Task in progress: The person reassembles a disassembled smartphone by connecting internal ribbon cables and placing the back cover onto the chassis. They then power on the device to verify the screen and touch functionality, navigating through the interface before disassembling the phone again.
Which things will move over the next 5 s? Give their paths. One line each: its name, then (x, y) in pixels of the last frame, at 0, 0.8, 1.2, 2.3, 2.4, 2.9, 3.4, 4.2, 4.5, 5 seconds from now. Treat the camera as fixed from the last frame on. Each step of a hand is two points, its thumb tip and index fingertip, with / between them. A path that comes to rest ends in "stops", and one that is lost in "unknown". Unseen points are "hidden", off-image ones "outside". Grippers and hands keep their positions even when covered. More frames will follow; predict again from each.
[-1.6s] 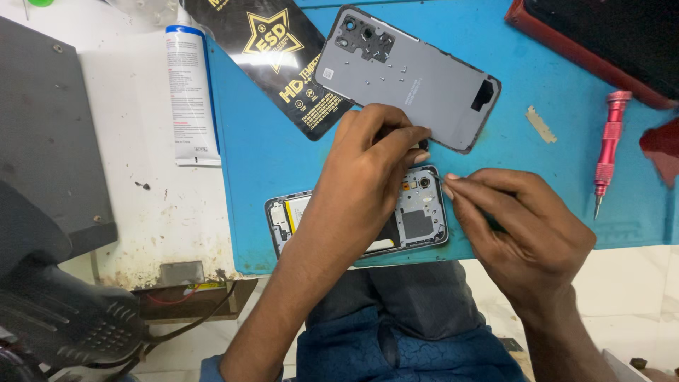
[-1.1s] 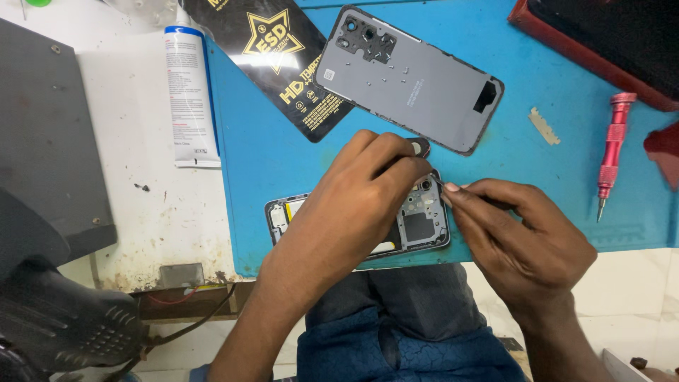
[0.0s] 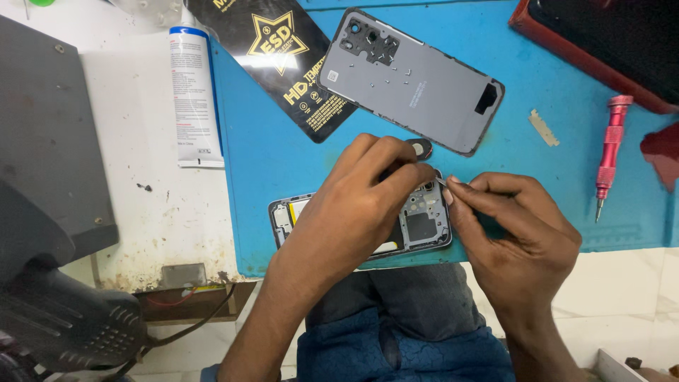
lavender smartphone without back cover: (360, 218) (361, 217) (360, 219) (359, 218) (359, 219) (361, 216) (364, 215) (364, 227) (364, 227) (373, 226)
thin metal blade tool: (442, 181) (445, 181) (446, 182) (441, 174) (442, 172) (445, 174) (481, 158) (545, 130) (556, 141) hidden
left hand: (409, 196)/(429, 169) (415, 201)/(432, 173) (410, 180)/(424, 152) (410, 183)/(421, 157) (413, 185)/(421, 157) (415, 192)/(433, 161) (427, 196)/(428, 178) (378, 67)/(384, 43) (366, 150)/(359, 122) (291, 220)/(283, 210)
right hand: (451, 198)/(459, 181) (454, 194)/(463, 180) (457, 194)/(468, 180) (459, 180)/(456, 162) (459, 184)/(456, 169) (462, 198)/(454, 173) (464, 187)/(461, 168) (551, 151)/(562, 143) (450, 181)/(431, 155) (456, 183)/(433, 153)

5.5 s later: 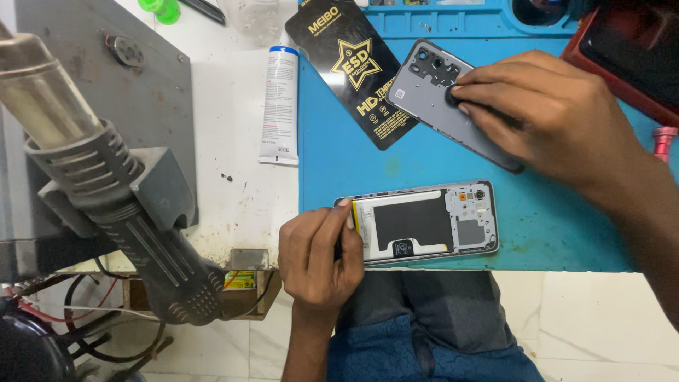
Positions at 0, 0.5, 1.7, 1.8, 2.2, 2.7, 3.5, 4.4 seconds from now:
lavender smartphone without back cover: (416, 224) (414, 223) (414, 223) (415, 223) (415, 224) (410, 223) (413, 219) outside
black oval magnet with silver center: (456, 95) (453, 72) (418, 81) (425, 80) (452, 79) (450, 75) (464, 96) (464, 96)
left hand: (343, 215)/(342, 202) (343, 214)/(341, 202) (343, 217)/(341, 202) (342, 216)/(340, 201) (348, 215)/(345, 198) (357, 216)/(348, 199) (392, 263)/(338, 174) outside
right hand: (475, 114)/(466, 91) (466, 89)/(463, 68) (436, 97)/(422, 74) (446, 98)/(433, 76) (467, 100)/(457, 78) (463, 95)/(456, 69) (470, 245)/(456, 209) outside

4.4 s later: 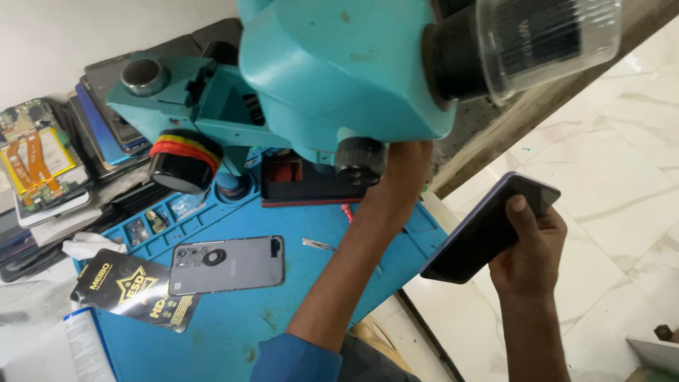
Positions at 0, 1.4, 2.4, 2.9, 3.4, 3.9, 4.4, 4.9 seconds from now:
lavender smartphone without back cover: (490, 228) (514, 136) (522, 146) (516, 232) (350, 267) (319, 271) (331, 268) (333, 277)
SIM tray with red and white card: hidden hidden hidden hidden hidden (269, 246) (264, 243) (249, 243)
left hand: (429, 119)/(421, 107) (525, 88)/(503, 86) (501, 106)/(496, 103) (502, 195)/(501, 176) (309, 239)/(311, 237) (267, 250)/(270, 240) (254, 241)/(260, 242) (271, 253)/(269, 233)
right hand: (521, 199)/(509, 194) (558, 112)/(507, 97) (543, 107)/(537, 110) (527, 206)/(519, 198) (375, 236)/(371, 223) (308, 237)/(301, 233) (325, 225)/(318, 228) (333, 223)/(321, 214)

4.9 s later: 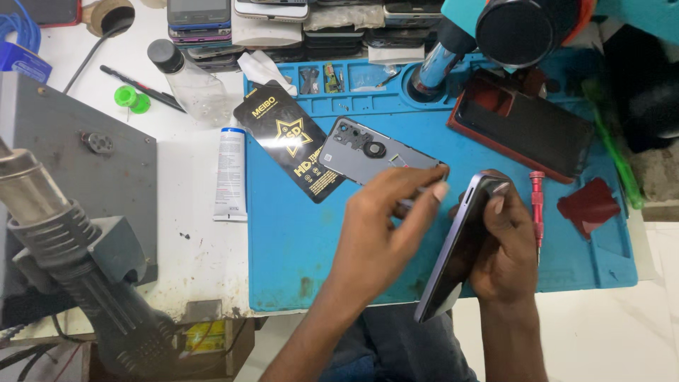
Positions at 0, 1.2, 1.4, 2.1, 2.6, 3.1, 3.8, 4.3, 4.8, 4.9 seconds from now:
lavender smartphone without back cover: (458, 249) (442, 237) (447, 235) (466, 222) (466, 223) (463, 226) (453, 232) (421, 211) (328, 245) (331, 240)
left hand: (437, 194)/(440, 172) (430, 217)/(431, 192) (433, 220)/(432, 192) (446, 245)/(440, 219) (443, 249)/(436, 222) (427, 280)/(423, 256) (409, 291)/(411, 267) (351, 268)/(350, 247) (291, 215)/(308, 203) (302, 210)/(319, 188)
right hand: (500, 198)/(483, 180) (464, 209)/(467, 161) (471, 205)/(466, 160) (482, 203)/(472, 156) (481, 208)/(472, 164) (503, 197)/(478, 169) (509, 185)/(480, 162) (484, 200)/(464, 191) (385, 262)/(373, 233) (382, 252)/(375, 225)

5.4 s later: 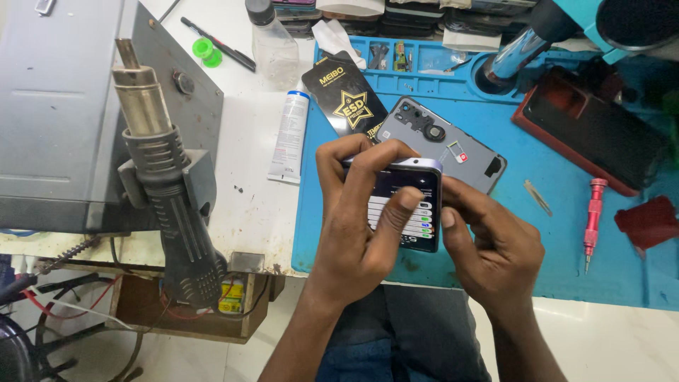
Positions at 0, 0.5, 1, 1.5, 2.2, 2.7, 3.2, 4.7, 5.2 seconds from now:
lavender smartphone without back cover: (403, 207) (416, 220) (439, 232) (462, 238) (468, 239) (333, 274) (326, 265) (558, 274) (542, 263)
left hand: (423, 196)/(406, 161) (455, 245)/(422, 179) (470, 252)/(445, 198) (481, 259)/(474, 208) (477, 263)/(475, 214) (360, 296)/(303, 217) (297, 299)/(285, 199) (469, 277)/(473, 259) (442, 310)/(455, 288)
right hand: (445, 214)/(450, 183) (471, 210)/(469, 186) (499, 226)/(491, 203) (522, 252)/(509, 219) (512, 247)/(494, 218) (409, 322)/(391, 228) (352, 312)/(365, 227) (559, 277)/(582, 242) (569, 238)/(593, 213)

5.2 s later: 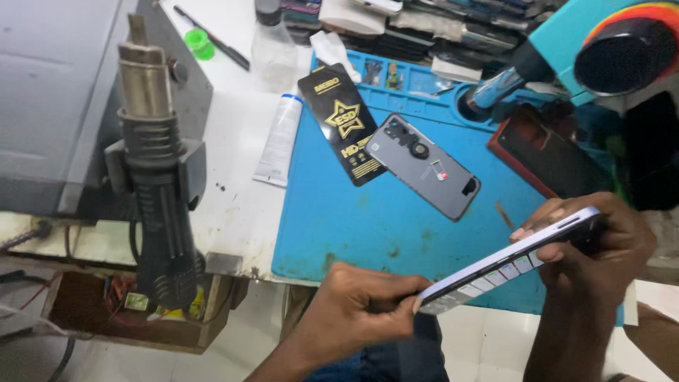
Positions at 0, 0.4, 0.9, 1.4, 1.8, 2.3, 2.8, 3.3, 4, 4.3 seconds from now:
lavender smartphone without back cover: (509, 263) (426, 247) (455, 259) (458, 271) (451, 272) (440, 270) (452, 278) (427, 269) (373, 280) (366, 279)
left hand: (416, 306)/(429, 285) (417, 257)/(407, 202) (433, 278)/(459, 248) (417, 306)/(439, 268) (405, 308)/(421, 270) (406, 303)/(423, 271) (439, 322)/(493, 271) (409, 298)/(441, 273) (321, 331)/(341, 287) (312, 333)/(334, 281)
right hand: (533, 241)/(553, 220) (433, 267)/(437, 228) (455, 277)/(491, 221) (450, 277)/(471, 251) (436, 268)/(463, 248) (425, 272)/(459, 228) (440, 272)/(445, 250) (425, 266)/(430, 247) (411, 276)/(403, 258) (413, 269)/(402, 256)

